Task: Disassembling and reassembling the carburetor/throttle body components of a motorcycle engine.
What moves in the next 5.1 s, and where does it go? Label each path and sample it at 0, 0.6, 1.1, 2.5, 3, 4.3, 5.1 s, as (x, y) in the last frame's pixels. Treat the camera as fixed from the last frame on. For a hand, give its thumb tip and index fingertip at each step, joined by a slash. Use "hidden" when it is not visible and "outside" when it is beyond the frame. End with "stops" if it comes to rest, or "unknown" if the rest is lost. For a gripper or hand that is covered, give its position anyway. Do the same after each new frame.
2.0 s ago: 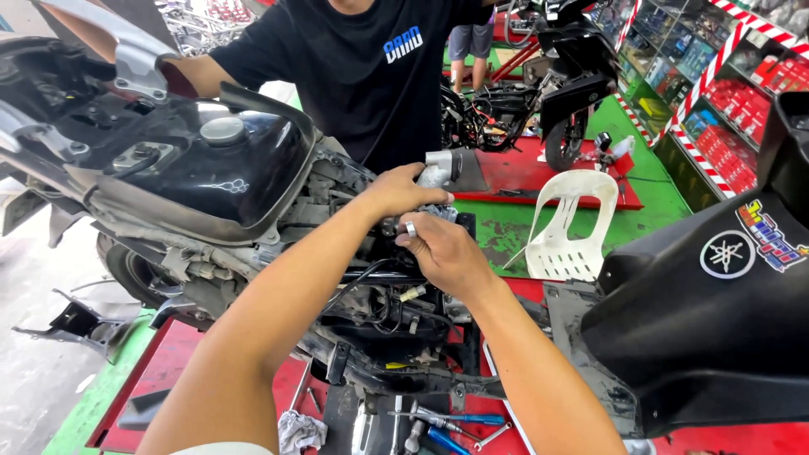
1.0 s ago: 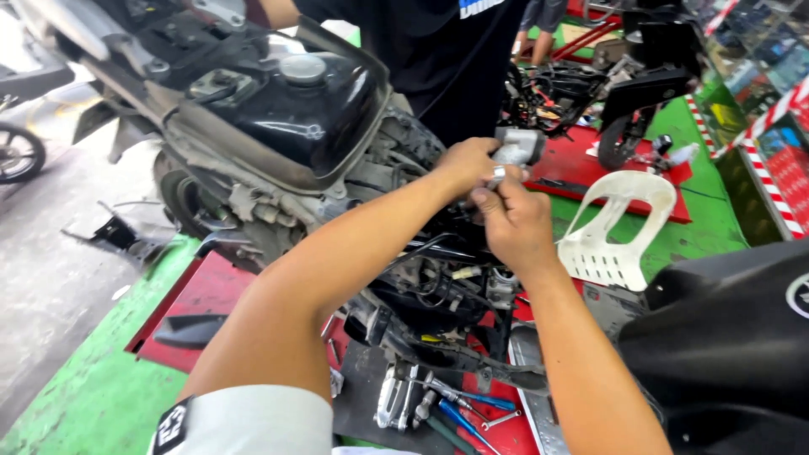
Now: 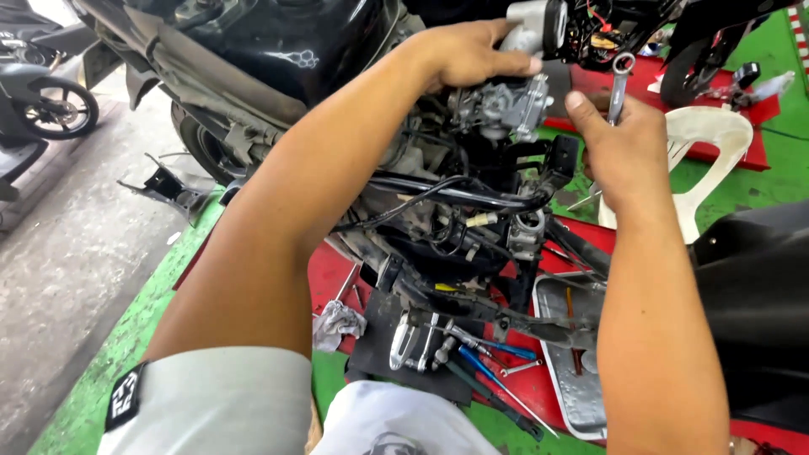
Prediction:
silver throttle body with intake manifold: (516, 78) (510, 96) (507, 109) (517, 114) (508, 137) (517, 170) (529, 174)
silver combination wrench: (616, 104) (686, 321) (567, 417) (540, 420) (537, 431) (522, 368) (523, 367)
left hand: (538, 71)/(520, 24) (519, 103)/(517, 72) (512, 118)/(507, 89) (504, 131)/(533, 93) (479, 150)/(526, 119) (495, 184)/(513, 153) (519, 195)/(517, 156)
right hand: (573, 97)/(575, 107) (642, 306)/(639, 286) (560, 403)/(565, 400) (547, 420)/(546, 408) (540, 432)/(544, 418) (537, 346)/(540, 338) (512, 191)/(535, 164)

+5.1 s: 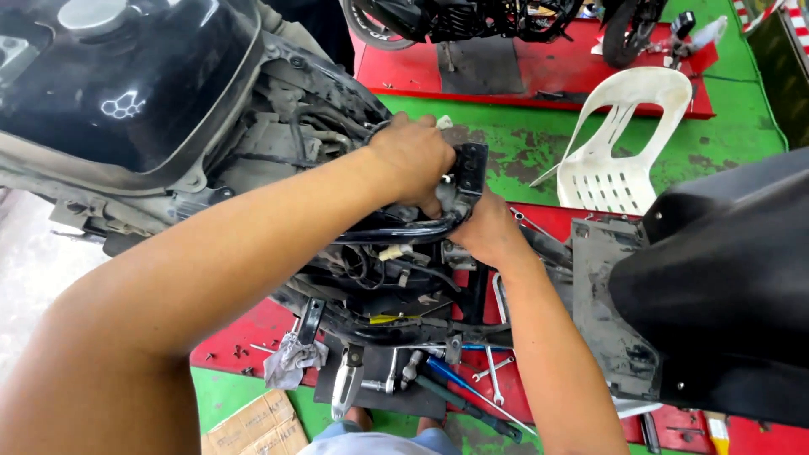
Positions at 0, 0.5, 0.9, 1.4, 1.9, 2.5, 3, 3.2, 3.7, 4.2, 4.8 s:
silver throttle body with intake manifold: (445, 192) (416, 197) (413, 190) (419, 189) (386, 189) (391, 180) (388, 181) (388, 181) (390, 185) (403, 187) (417, 192)
left hand: (438, 217)/(431, 173) (416, 179)/(416, 136) (254, 227)/(259, 184) (306, 184)/(312, 191) (338, 151)/(308, 160) (375, 125)/(357, 129) (380, 130)/(376, 118) (368, 137)/(376, 119) (366, 125)/(372, 122) (271, 180)/(253, 165) (155, 200)/(155, 198)
right hand: (429, 214)/(450, 179) (432, 223)/(452, 177) (434, 222)/(448, 183) (436, 218)/(453, 179) (411, 223)/(427, 187) (406, 212)/(422, 181) (404, 215)/(422, 181) (405, 213)/(421, 179) (403, 214)/(419, 182) (422, 226)/(438, 183) (419, 231)/(432, 190)

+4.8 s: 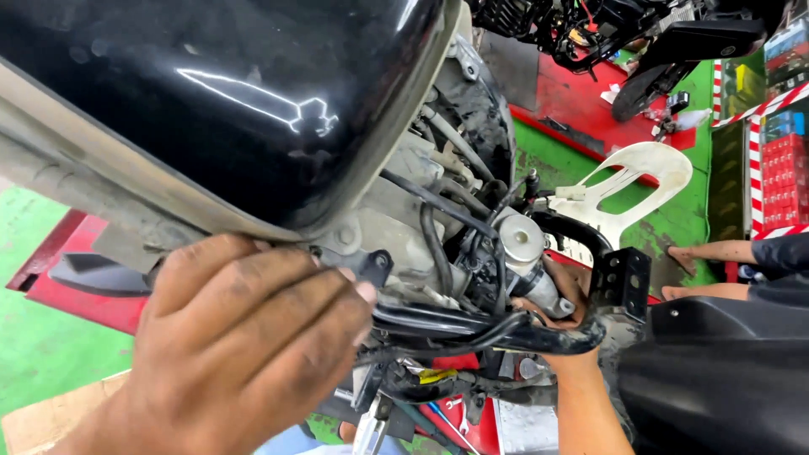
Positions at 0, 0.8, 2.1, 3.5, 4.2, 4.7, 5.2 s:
silver throttle body with intake manifold: (525, 255) (499, 261) (511, 248) (559, 239) (580, 232) (547, 226) (555, 221)
left hand: (374, 314)/(363, 302) (473, 279)/(472, 266) unknown
right hand: (517, 301)/(545, 260) (507, 303)/(533, 250) (521, 283)/(542, 234) (562, 280)/(591, 244) (575, 275)/(587, 232) (541, 315)/(566, 259) (663, 265)/(670, 239)

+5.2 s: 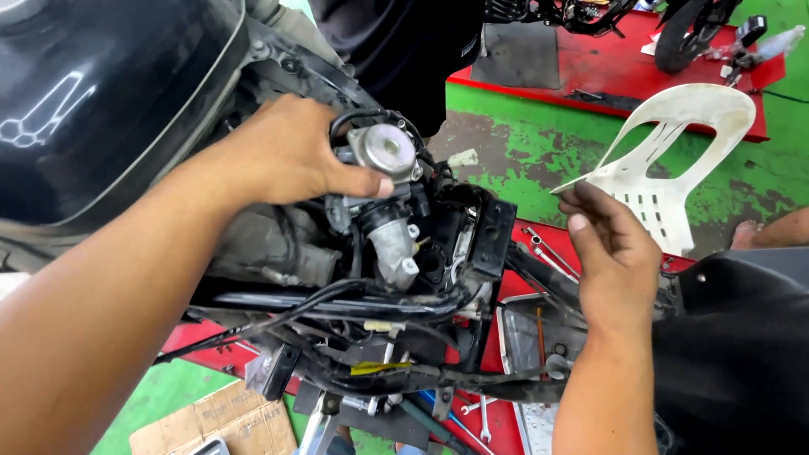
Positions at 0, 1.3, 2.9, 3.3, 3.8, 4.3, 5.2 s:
silver throttle body with intake manifold: (379, 192) (384, 194) (350, 174) (374, 173) (373, 168) (355, 165) (338, 159)
left hand: (386, 192)/(367, 149) (370, 208)/(360, 162) (338, 166)/(339, 82) (363, 167)/(352, 93) (359, 154)/(353, 86) (345, 112)/(341, 80) (329, 98)/(336, 106)
right hand: (571, 220)/(578, 189) (503, 151)/(485, 146) (424, 245)/(421, 210) (390, 212)/(407, 168) (401, 201)/(408, 190) (407, 182)/(394, 178) (401, 187)/(400, 174)

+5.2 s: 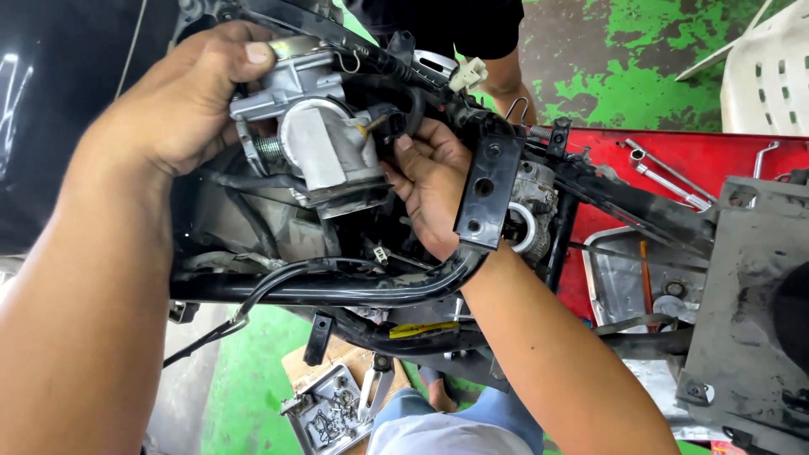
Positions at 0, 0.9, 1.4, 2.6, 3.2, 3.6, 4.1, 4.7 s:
silver throttle body with intake manifold: (303, 126) (296, 125) (288, 132) (285, 148) (299, 151) (295, 165) (273, 150) (270, 147)
left hand: (262, 56)/(287, 61) (256, 51)/(280, 56) (255, 42)/(278, 84) (229, 64)/(255, 82) (232, 69)/(268, 101) (294, 94)/(242, 88) (253, 62)/(283, 110) (249, 63)/(289, 111)
right hand: (399, 140)/(398, 123) (389, 147)/(388, 137) (369, 156)/(370, 142) (360, 166)/(360, 154) (371, 157)/(367, 146) (371, 135)/(364, 152) (362, 147)/(368, 173) (378, 167)/(391, 160)

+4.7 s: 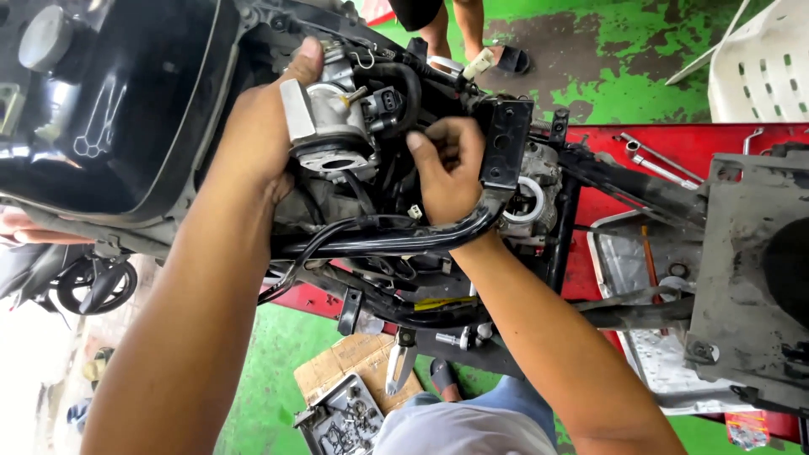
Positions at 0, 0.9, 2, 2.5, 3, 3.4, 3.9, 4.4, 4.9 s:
left hand: (319, 45)/(343, 88) (311, 43)/(335, 102) (311, 42)/(329, 105) (315, 42)/(327, 115) (316, 42)/(322, 116) (314, 40)/(321, 106) (316, 43)/(334, 107) (330, 43)/(324, 98) (327, 41)/(311, 92)
right hand: (409, 141)/(419, 136) (394, 141)/(420, 135) (395, 145)/(391, 154) (392, 146)/(392, 151) (393, 147)/(392, 148) (392, 148)/(389, 148) (392, 141)/(392, 146) (396, 147)/(395, 141) (399, 146)/(400, 136)

